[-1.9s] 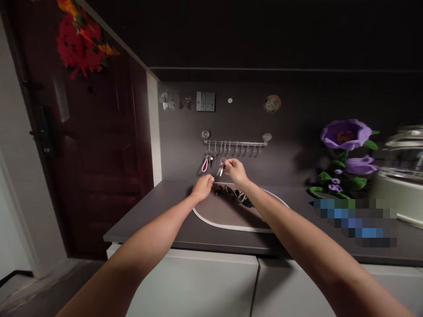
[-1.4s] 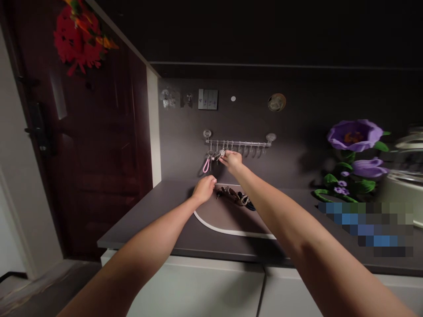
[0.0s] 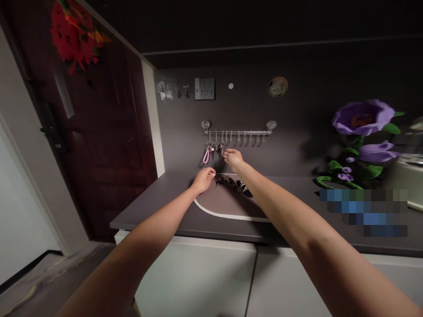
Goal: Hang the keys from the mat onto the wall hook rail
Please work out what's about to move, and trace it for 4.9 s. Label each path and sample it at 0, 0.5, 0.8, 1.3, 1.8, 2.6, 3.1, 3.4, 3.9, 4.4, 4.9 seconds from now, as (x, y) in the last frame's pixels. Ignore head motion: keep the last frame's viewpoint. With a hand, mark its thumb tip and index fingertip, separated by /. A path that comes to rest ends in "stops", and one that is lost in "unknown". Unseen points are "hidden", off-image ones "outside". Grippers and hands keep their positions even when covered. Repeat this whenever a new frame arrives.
small black-headed key set: (219, 182) (219, 182) (220, 181) (219, 181) (222, 176) (227, 172) (233, 163) (232, 149) (226, 145) (225, 148) (225, 150)
left hand: (214, 174)/(216, 174) (216, 177)/(219, 176) (217, 179)/(218, 180) (219, 177)/(219, 179) (222, 170)/(221, 171) (227, 167)/(225, 168) (222, 170)/(223, 173) stops
right hand: (225, 154)/(226, 150) (226, 174)/(223, 173) (227, 180)/(223, 181) (225, 180)/(223, 182) (225, 174)/(225, 175) (229, 169)/(229, 170) (234, 158)/(236, 160) (234, 145)/(234, 146) (228, 141)/(228, 140) (229, 145)/(228, 143) (228, 147)/(228, 145)

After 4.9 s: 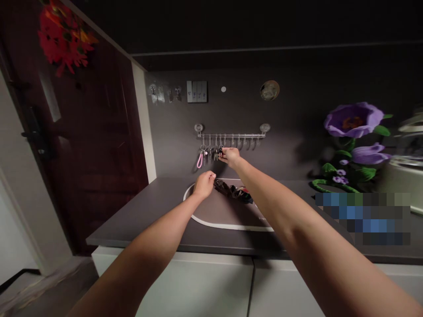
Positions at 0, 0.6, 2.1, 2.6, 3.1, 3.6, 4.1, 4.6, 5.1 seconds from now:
black-headed key set: hidden hidden hidden hidden (252, 187) (248, 186) (245, 180) (229, 158) (223, 149)
left hand: (214, 175)/(216, 179) (217, 177)/(219, 180) (237, 183)/(238, 186) (239, 184)/(240, 185) (248, 182)/(249, 182) (245, 179)/(245, 183) (241, 174)/(242, 177) (217, 166)/(218, 171) (213, 172)/(215, 175)
right hand: (222, 150)/(222, 148) (225, 154)/(226, 153) (256, 191)/(263, 198) (258, 182)/(259, 184) (257, 178)/(255, 180) (252, 182)/(251, 182) (248, 176)/(247, 177) (230, 151)/(232, 153) (227, 145)/(227, 144)

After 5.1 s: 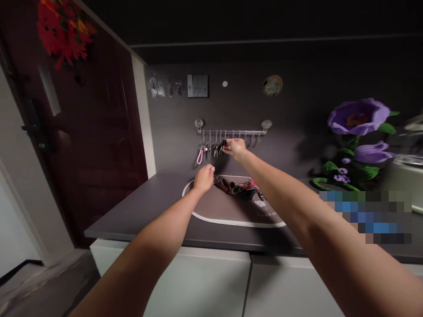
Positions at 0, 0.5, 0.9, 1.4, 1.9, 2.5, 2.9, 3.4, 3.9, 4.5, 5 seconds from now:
keys with tan leather strap: hidden hidden hidden hidden hidden (223, 182) (223, 181) (224, 175) (221, 165) (220, 161) (217, 160)
left hand: (213, 168)/(214, 171) (212, 168)/(214, 172) (211, 169)/(213, 172) (212, 170)/(214, 173) (212, 170)/(215, 173) (213, 169)/(215, 171) (214, 169)/(216, 171) (216, 168)/(218, 169) (219, 165)/(216, 165) (216, 162)/(216, 162) (209, 161)/(213, 160)
right hand: (228, 141)/(227, 140) (226, 142)/(226, 142) (227, 144)/(226, 144) (227, 145)/(226, 145) (226, 159)/(225, 159) (222, 180)/(225, 181) (226, 179)/(225, 180) (229, 169)/(226, 170) (228, 160)/(226, 160) stops

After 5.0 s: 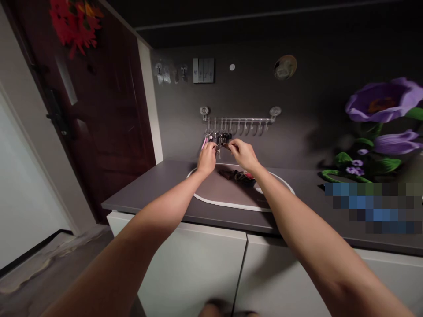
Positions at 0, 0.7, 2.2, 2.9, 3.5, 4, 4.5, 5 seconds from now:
keys with tan leather strap: (221, 147) (221, 157) (222, 155) (233, 151) (235, 140) (237, 143) stops
left hand: (213, 149)/(217, 147) (217, 149)/(220, 150) (217, 146)/(219, 149) (223, 153)/(225, 156) (221, 154)/(223, 156) (221, 154)/(223, 156) (221, 156)/(224, 157) (225, 167)/(228, 167)
right hand: (231, 146)/(227, 146) (220, 154)/(219, 146) (224, 149)/(225, 151) (236, 136)/(238, 142) (243, 129)/(244, 129) (241, 134)/(241, 133) (242, 138)/(244, 136) (238, 157)/(237, 157)

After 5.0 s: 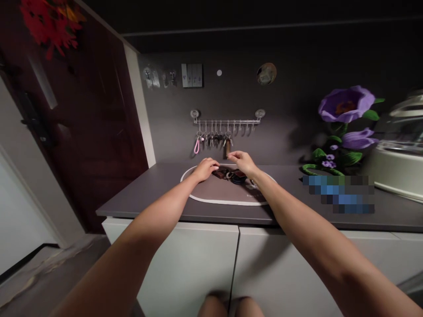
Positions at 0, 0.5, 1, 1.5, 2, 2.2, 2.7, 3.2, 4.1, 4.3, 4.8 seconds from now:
black keys with brown fob: (221, 173) (221, 173) (222, 167) (218, 160) (218, 160) (218, 159) (223, 161) (229, 160) (237, 141) stops
left hand: (217, 167)/(220, 166) (217, 175)/(221, 173) (217, 160)/(218, 161) (210, 149)/(211, 151) (207, 147)/(209, 147) (203, 146)/(206, 146) (212, 154)/(214, 159) (220, 161)/(216, 169) (224, 164)/(225, 168) stops
right hand: (229, 157)/(227, 157) (226, 164)/(225, 166) (225, 164)/(223, 165) (223, 166)/(223, 166) (223, 165)/(222, 167) (224, 162)/(223, 163) (227, 153)/(227, 154) (232, 149)/(232, 151) (241, 130)/(241, 133) (239, 128)/(240, 131) (238, 131)/(239, 133)

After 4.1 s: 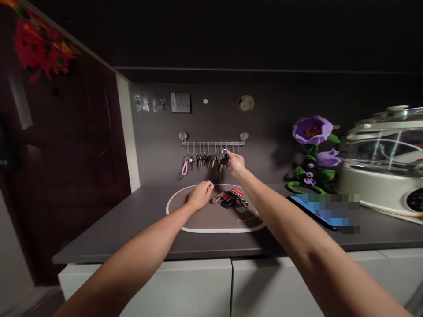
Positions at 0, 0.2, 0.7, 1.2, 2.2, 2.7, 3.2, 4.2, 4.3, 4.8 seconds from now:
left hand: (212, 186)/(214, 189) (212, 186)/(214, 189) (211, 185)/(213, 189) (211, 185)/(213, 188) (216, 183)/(217, 185) (222, 186)/(224, 187) (220, 192)/(222, 190) (212, 186)/(215, 189) (211, 185)/(213, 188) (205, 179)/(208, 181)
right hand: (227, 151)/(227, 154) (225, 149)/(226, 152) (224, 152)/(225, 154) (223, 154)/(223, 155) (226, 162)/(225, 160) (233, 177)/(230, 177) (232, 186)/(230, 188) (234, 190)/(233, 191) (234, 190)/(233, 192) (232, 192)/(231, 194)

